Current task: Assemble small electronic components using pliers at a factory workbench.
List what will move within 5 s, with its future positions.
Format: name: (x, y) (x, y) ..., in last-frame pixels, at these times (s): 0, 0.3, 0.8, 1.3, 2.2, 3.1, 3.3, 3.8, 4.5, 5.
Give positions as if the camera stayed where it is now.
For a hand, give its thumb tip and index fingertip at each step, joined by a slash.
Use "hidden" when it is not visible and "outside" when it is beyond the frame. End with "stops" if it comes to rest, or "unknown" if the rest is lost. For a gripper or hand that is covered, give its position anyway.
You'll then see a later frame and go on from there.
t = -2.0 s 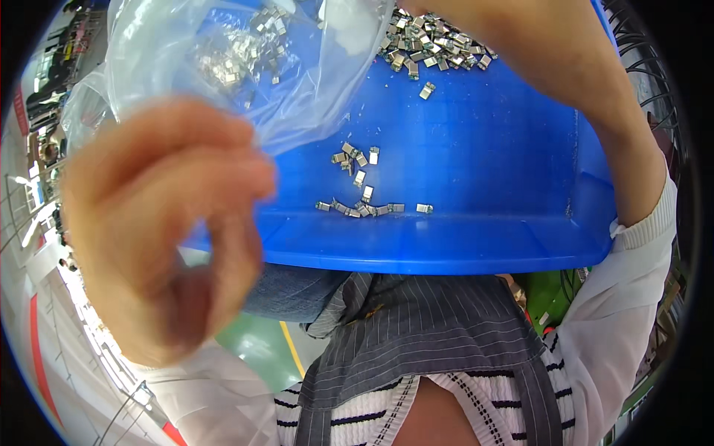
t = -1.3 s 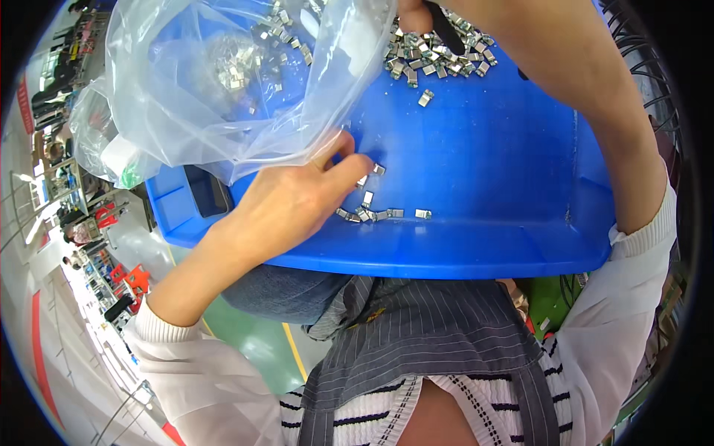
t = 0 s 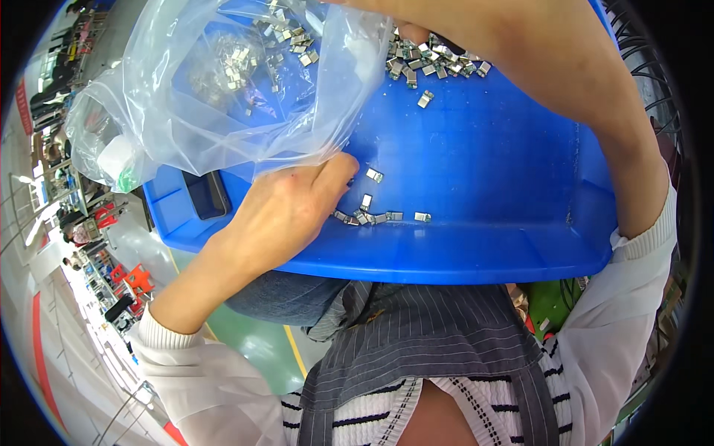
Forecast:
blue-handled cutting pliers: (448, 45) (443, 44) (447, 41) (451, 40) (455, 39) outside outside outside outside outside
large clear plastic bag of connectors: (251, 78) (248, 76) (256, 76) (251, 75) (254, 92) (273, 89) (271, 86) (274, 80) (279, 82) (271, 77)
small metal connector: hidden hidden hidden hidden hidden hidden hidden (291, 188) (280, 201) (301, 192)
left hand: (326, 184)/(339, 170) (326, 181)/(338, 171) (350, 190)/(367, 179) (359, 180)/(364, 176) (296, 225)/(319, 207) (320, 214)/(327, 213) (312, 222)/(319, 218) (284, 208)/(281, 195) (279, 217)/(253, 201) (309, 228)/(283, 208)
right hand: outside/(369, 12) (300, 2)/(360, 17) (327, 6)/(384, 19) (339, 9)/(390, 21) (320, 6)/(360, 22) outside/(398, 1) outside outside (361, 2)/outside (376, 6)/outside

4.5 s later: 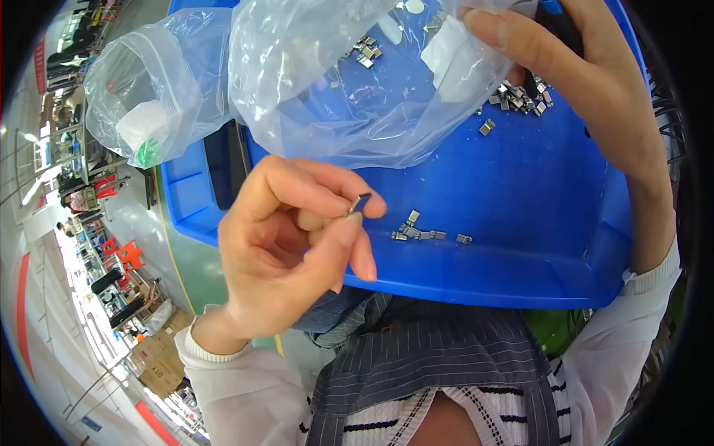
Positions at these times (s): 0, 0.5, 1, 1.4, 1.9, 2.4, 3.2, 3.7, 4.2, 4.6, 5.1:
blue-handled cutting pliers: (556, 20) (554, 14) (594, 98) (479, 136) (493, 128) (490, 134) (503, 89) (503, 96) hidden hidden hidden
large clear plastic bag of connectors: (366, 69) (360, 61) (410, 73) stops
small metal connector: (359, 204) (391, 198) (408, 174) (428, 197) (430, 195) (427, 197) hidden hidden hidden hidden hidden
small metal connector: hidden hidden hidden hidden hidden hidden (385, 214) (394, 191) (395, 175) (400, 167) (412, 163)
left hand: (353, 223)/(329, 200) (387, 240)/(372, 214) (380, 203)/(392, 194) (403, 210)/(417, 200) (419, 224)/(405, 182) (417, 222)/(401, 182) (366, 217)/(379, 204) (384, 205)/(390, 190) (375, 158)/(382, 147) (381, 169)/(380, 150) (392, 183)/(388, 152)
right hand: (484, 16)/(494, 16) (498, 25)/(507, 18) (540, 148)/(534, 101) (465, 198)/(454, 181) (468, 193)/(453, 172) (466, 193)/(445, 165) (518, 168)/(506, 155) (478, 133)/(465, 125) unknown

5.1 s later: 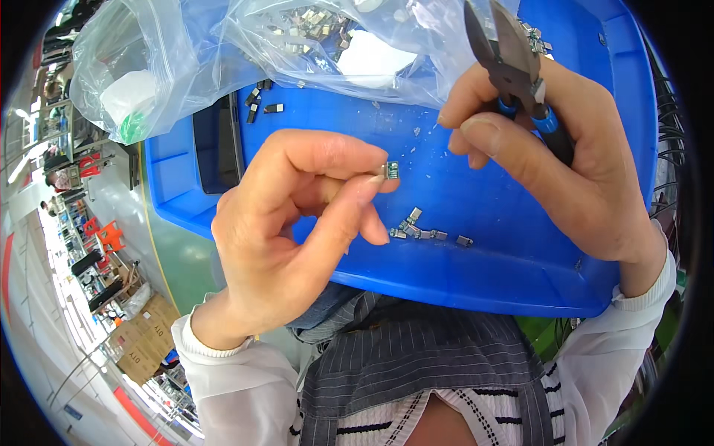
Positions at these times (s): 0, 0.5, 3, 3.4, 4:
blue-handled cutting pliers: hidden (527, 89) hidden hidden (492, 90)
small metal connector: (389, 171) (371, 140) hidden hidden hidden
small metal connector: hidden hidden (418, 225) (410, 202) (393, 158)
left hand: (367, 189)/(365, 156) (347, 151)/(344, 112) (367, 179)/(382, 151) (383, 222)/(396, 213) (377, 165)/(391, 140)

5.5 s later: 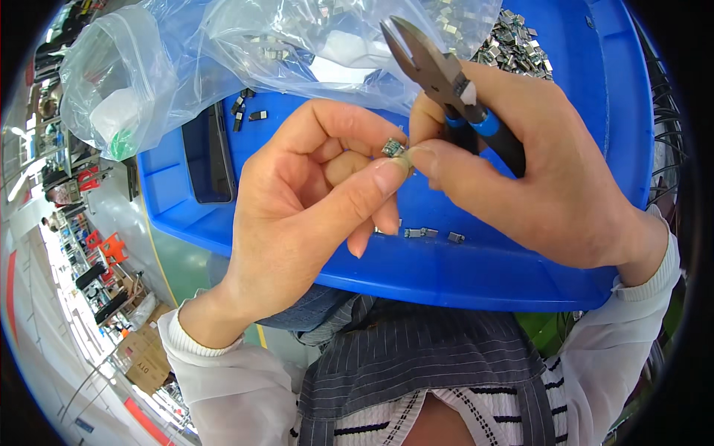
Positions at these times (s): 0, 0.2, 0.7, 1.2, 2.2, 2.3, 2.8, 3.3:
blue-handled cutting pliers: (460, 100) (455, 105) (452, 106) (470, 82) (512, 69) (508, 71) (481, 87) (478, 89)
small metal connector: (390, 217) (390, 217) (390, 217) (390, 217) (349, 166) (338, 170) (346, 163) (351, 156)
left hand: (393, 165)/(389, 131) (386, 164)/(384, 138) (382, 160)/(385, 142) (258, 72)/(273, 53) (354, 182)/(354, 150) (331, 166)/(333, 133) (330, 164)/(345, 131) (335, 159)/(352, 128)
right hand: (431, 160)/(438, 157) (427, 166)/(435, 160) (434, 163)/(441, 157) (428, 161)/(430, 157) (496, 150)/(488, 137) (474, 137)/(463, 122) (435, 117)/(424, 99) (437, 113)/(426, 99)

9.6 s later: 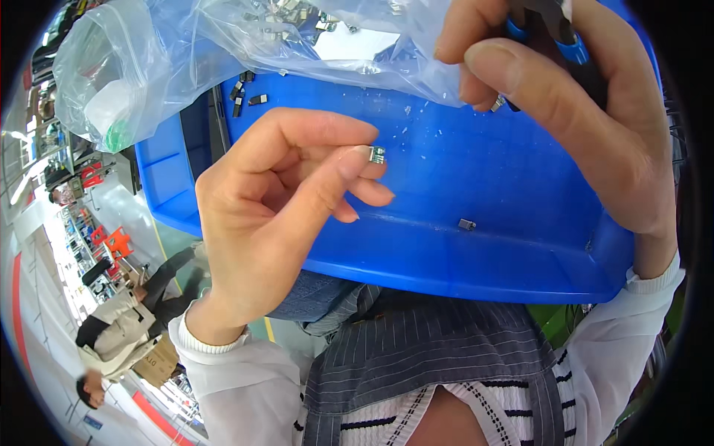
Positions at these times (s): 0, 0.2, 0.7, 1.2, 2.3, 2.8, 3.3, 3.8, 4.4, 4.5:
blue-handled cutting pliers: hidden hidden hidden hidden hidden hidden hidden (630, 99) (551, 179) (549, 177)
small metal connector: (466, 224) (466, 224) (466, 224) hidden (492, 181) (503, 189) (503, 189) (514, 190) (481, 197) (487, 200)
left hand: (356, 155)/(360, 127) (356, 162)/(359, 134) (344, 84)/(342, 50) (521, 237)/(530, 234) (481, 206)/(472, 180) (479, 214)/(485, 194) (477, 217)/(488, 199) (487, 214)/(498, 187) (478, 228)/(472, 159) (482, 229)/(475, 161)

